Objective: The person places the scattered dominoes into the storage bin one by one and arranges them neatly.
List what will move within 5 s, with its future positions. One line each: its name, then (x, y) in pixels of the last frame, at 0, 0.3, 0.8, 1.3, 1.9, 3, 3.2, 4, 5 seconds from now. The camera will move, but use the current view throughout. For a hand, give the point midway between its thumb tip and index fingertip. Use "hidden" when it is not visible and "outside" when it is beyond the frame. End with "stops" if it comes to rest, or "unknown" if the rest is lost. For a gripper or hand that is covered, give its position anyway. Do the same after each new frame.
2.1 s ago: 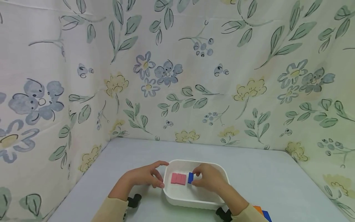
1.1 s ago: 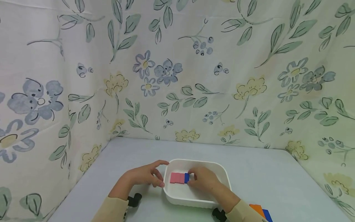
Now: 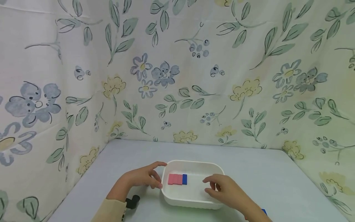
orange domino: hidden hidden (246, 211) (246, 211) (246, 211) (239, 201) (240, 198) (227, 191) (192, 190)
right hand: (203, 188) (212, 189) (229, 190) (242, 207) (247, 213) (241, 203) (242, 201) (229, 194) (193, 193)

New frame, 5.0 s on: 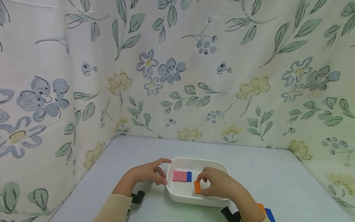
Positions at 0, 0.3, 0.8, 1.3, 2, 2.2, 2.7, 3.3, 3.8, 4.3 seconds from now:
orange domino: (197, 187) (188, 186) (177, 187) stops
right hand: (198, 191) (188, 190) (177, 189) (175, 188) (176, 188) (179, 187) (197, 191) (231, 190) (251, 201) (259, 210)

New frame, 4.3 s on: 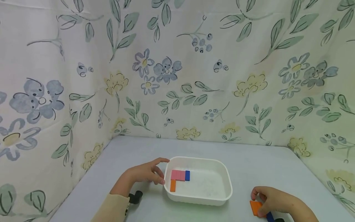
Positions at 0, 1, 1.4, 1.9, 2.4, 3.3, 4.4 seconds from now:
orange domino: (255, 208) (252, 205) (254, 205) (254, 206) (251, 204) (245, 196) (232, 184)
right hand: (257, 209) (254, 207) (256, 209) (257, 209) (254, 207) (247, 199) (235, 186)

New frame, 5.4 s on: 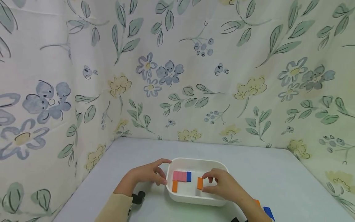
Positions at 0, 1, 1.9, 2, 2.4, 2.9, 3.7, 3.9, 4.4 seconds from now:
orange domino: (200, 184) (183, 186) stops
right hand: (202, 186) (183, 188) (183, 189) (183, 189) (187, 188) (201, 187) (226, 189) (234, 191) (252, 199)

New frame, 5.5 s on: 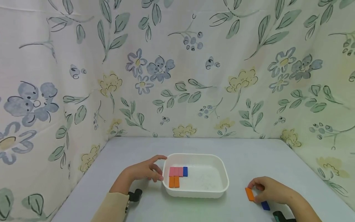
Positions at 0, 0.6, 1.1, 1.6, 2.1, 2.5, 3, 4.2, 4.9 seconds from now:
orange domino: (250, 194) (243, 182) (222, 180) (201, 179) (185, 182) (181, 183) stops
right hand: (252, 196) (245, 185) (223, 183) (202, 182) (186, 184) (182, 185) (182, 185) (196, 180) (229, 178)

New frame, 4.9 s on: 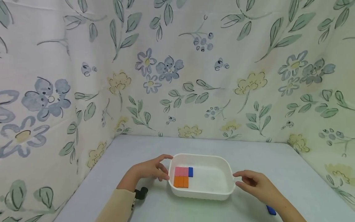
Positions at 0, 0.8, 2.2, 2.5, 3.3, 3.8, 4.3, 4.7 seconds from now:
blue domino: (271, 210) (271, 210) (251, 196) (247, 190) (215, 175) (199, 173) (191, 179) (191, 183)
right hand: (236, 180) (267, 204) (254, 196) (249, 191) (216, 177) (200, 175) (193, 181) (192, 185)

